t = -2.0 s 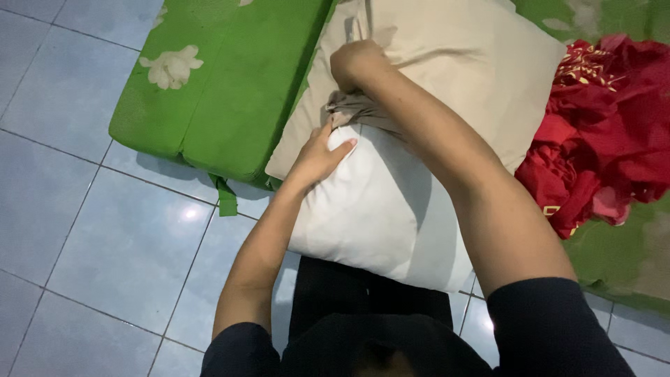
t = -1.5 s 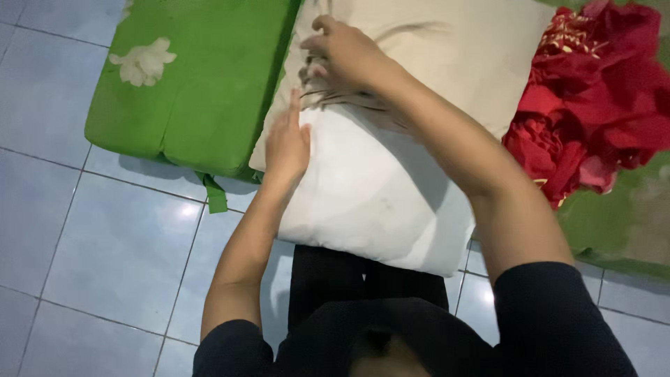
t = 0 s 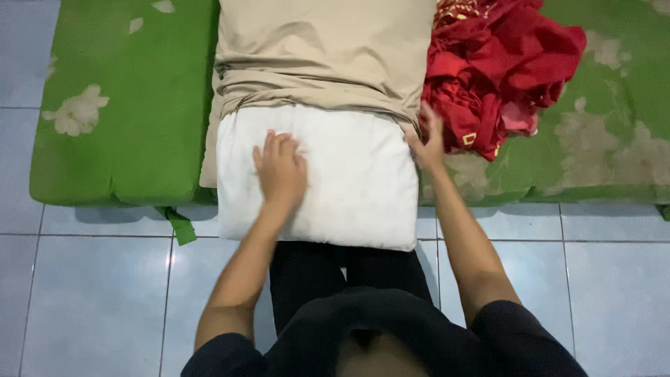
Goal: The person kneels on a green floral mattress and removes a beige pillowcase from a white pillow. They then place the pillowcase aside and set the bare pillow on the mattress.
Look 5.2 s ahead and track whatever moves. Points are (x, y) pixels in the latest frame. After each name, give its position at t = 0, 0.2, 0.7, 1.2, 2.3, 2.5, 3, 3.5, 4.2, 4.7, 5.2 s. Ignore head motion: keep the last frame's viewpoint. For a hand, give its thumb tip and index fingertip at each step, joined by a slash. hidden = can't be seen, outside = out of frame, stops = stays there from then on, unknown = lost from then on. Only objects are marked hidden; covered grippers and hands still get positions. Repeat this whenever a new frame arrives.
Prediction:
white pillow: (319, 176) (315, 172) (316, 169) (319, 169) (208, 114) (239, 129) (273, 158) (345, 155) (386, 193) (336, 194) (329, 168)
beige pillowcase: (325, 54) (324, 55) (322, 51) (321, 51) (327, 18) (322, 14) outside outside (415, 50) (317, 64) (313, 43)
left hand: (303, 155)/(300, 143) (381, 176)/(367, 146) (378, 165)/(380, 156) (307, 131)/(293, 118) (217, 10)/(191, 19) (273, 31)/outside (349, 70)/(320, 25) (278, 14)/(274, 20) (297, 83)/(305, 87) (255, 141)/(219, 128) (268, 80)/(262, 76)
right hand: (403, 130)/(420, 102) (405, 134)/(415, 116) (411, 87)/(410, 90) (407, 90)/(414, 76) (342, 4)/outside (346, 31)/outside (334, 22)/outside (432, 71)/(428, 37) (477, 118)/(470, 110) (404, 118)/(439, 74) (369, 82)/(372, 64)

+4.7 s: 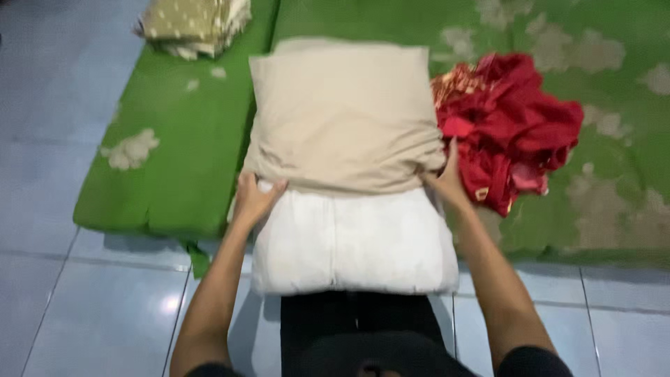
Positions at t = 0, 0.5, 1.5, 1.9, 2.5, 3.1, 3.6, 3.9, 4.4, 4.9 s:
white pillow: (354, 236) (349, 210) (352, 198) (352, 201) (354, 205) (357, 206) (356, 204) (355, 204) (364, 205) (462, 128)
beige pillowcase: (345, 120) (343, 104) (340, 87) (340, 91) (343, 92) (343, 94) (343, 89) (343, 88) (342, 90) (321, 134)
left hand: (285, 182)/(255, 169) (302, 131)/(297, 128) (314, 117)/(310, 110) (309, 133)/(301, 112) (271, 153)/(257, 120) (271, 136)/(271, 123) (271, 128)/(274, 110) (270, 130)/(272, 117) (275, 136)/(243, 110) (351, 226)/(306, 209)
right hand: (420, 170)/(452, 134) (390, 137)/(393, 123) (373, 120)/(373, 99) (386, 127)/(383, 100) (419, 143)/(424, 102) (430, 128)/(422, 112) (425, 128)/(423, 114) (426, 124)/(433, 109) (432, 121)/(428, 108) (375, 48)/(382, 40)

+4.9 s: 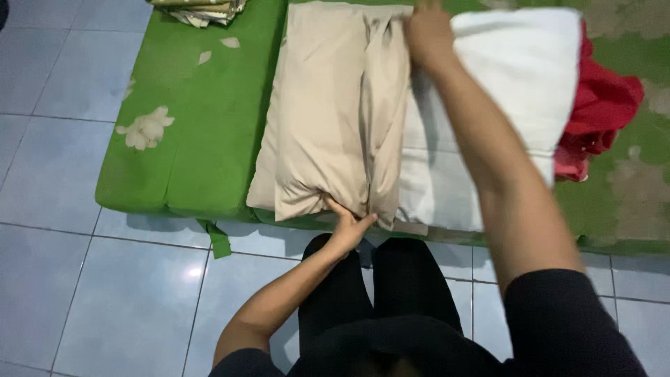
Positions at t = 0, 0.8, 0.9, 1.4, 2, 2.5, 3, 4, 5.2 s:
white pillow: (502, 110) (482, 124) (484, 125) (486, 124) (405, 42) (374, 67) (378, 115) (373, 91) (375, 115)
beige pillowcase: (343, 115) (361, 122) (366, 121) (362, 129) (382, 158) (378, 174) (379, 204) (360, 200) (386, 208)
left hand: (374, 214)/(325, 194) (408, 37)/outside (423, 61)/(426, 10) (421, 68)/(398, 36) (331, 85)/(299, 67) (338, 162)/(321, 115) (347, 188)/(345, 166) (305, 183)/(294, 164) (362, 196)/(368, 171)
right hand: (407, 15)/(414, 5) (418, 215)/(431, 222) (410, 210)/(407, 213) (389, 194)/(387, 187) (476, 118)/(475, 108) (418, 149)/(430, 105) (402, 179)/(410, 160) (309, 134)/(307, 133) (416, 180)/(420, 170)

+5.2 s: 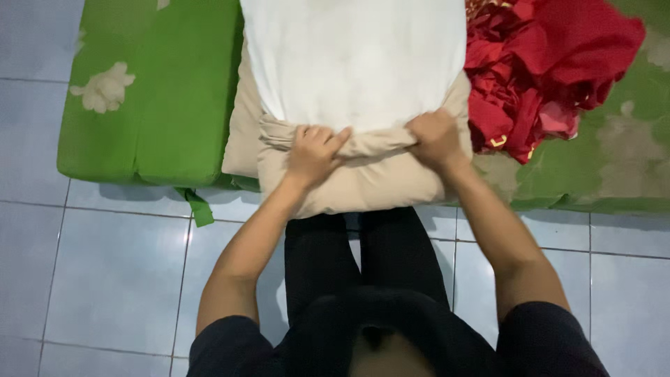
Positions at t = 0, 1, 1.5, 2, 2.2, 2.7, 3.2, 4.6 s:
white pillow: (356, 63) (346, 33) (350, 31) (358, 49) (350, 61) (339, 57) (336, 19) (355, 38)
beige pillowcase: (368, 168) (368, 159) (370, 165) (360, 162) (347, 162) (336, 170) (338, 153) (342, 156)
left hand: (343, 156)/(348, 128) (434, 85)/(441, 68) (432, 73)/(429, 69) (302, 160)/(285, 107) (275, 155)/(260, 125) (266, 159)/(247, 125) (271, 126)/(246, 101) (277, 158)/(273, 155)
right hand: (401, 138)/(405, 126) (425, 112)/(447, 89) (425, 140)/(446, 120) (422, 150)/(443, 120) (383, 173)/(394, 124) (340, 142)/(338, 123) (278, 84)/(276, 79) (273, 71)/(272, 75)

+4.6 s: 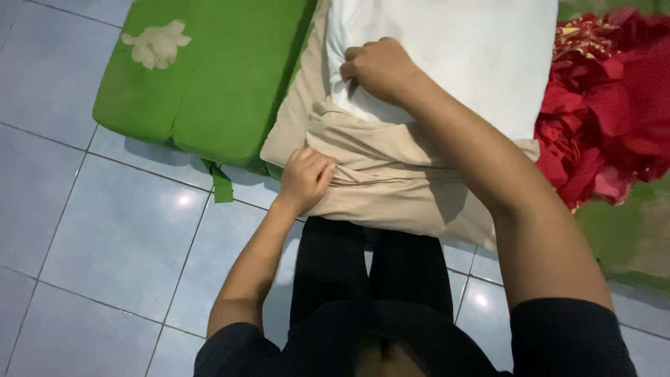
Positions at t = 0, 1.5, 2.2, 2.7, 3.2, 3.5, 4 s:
white pillow: (450, 61) (443, 62) (446, 53) (425, 27) (428, 35) (424, 38) (453, 58)
beige pillowcase: (403, 178) (431, 186) (427, 180) (447, 151) (438, 164) (441, 170) (417, 179)
left hand: (335, 164)/(331, 160) (435, 129)/(432, 118) (525, 128)/(534, 123) (522, 62)/(514, 56) (519, 91)/(511, 86) (524, 88)/(516, 82) (423, 176)/(435, 146)
right hand: (353, 74)/(350, 77) (513, 126)/(503, 137) (494, 209)/(507, 193) (506, 164)/(516, 166) (493, 187)/(500, 188) (490, 204)/(516, 191) (491, 184)/(515, 178)

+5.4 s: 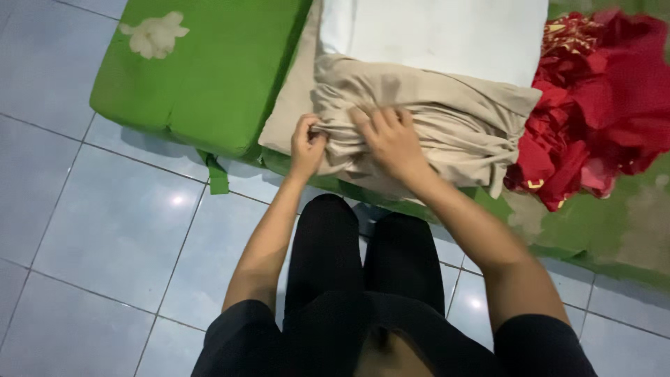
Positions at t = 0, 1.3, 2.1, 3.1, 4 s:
white pillow: (431, 37) (445, 37) (433, 63) (433, 51) (432, 73)
beige pillowcase: (424, 126) (412, 142) (419, 159) (403, 149) (420, 160)
left hand: (326, 134)/(320, 119) (350, 149)/(343, 135) (403, 182)/(411, 139) (378, 162)/(364, 117) (354, 152)/(333, 135)
right hand: (371, 139)/(356, 112) (352, 65)/(346, 60) (424, 168)/(430, 146) (461, 159)/(488, 157) (484, 161)/(519, 161)

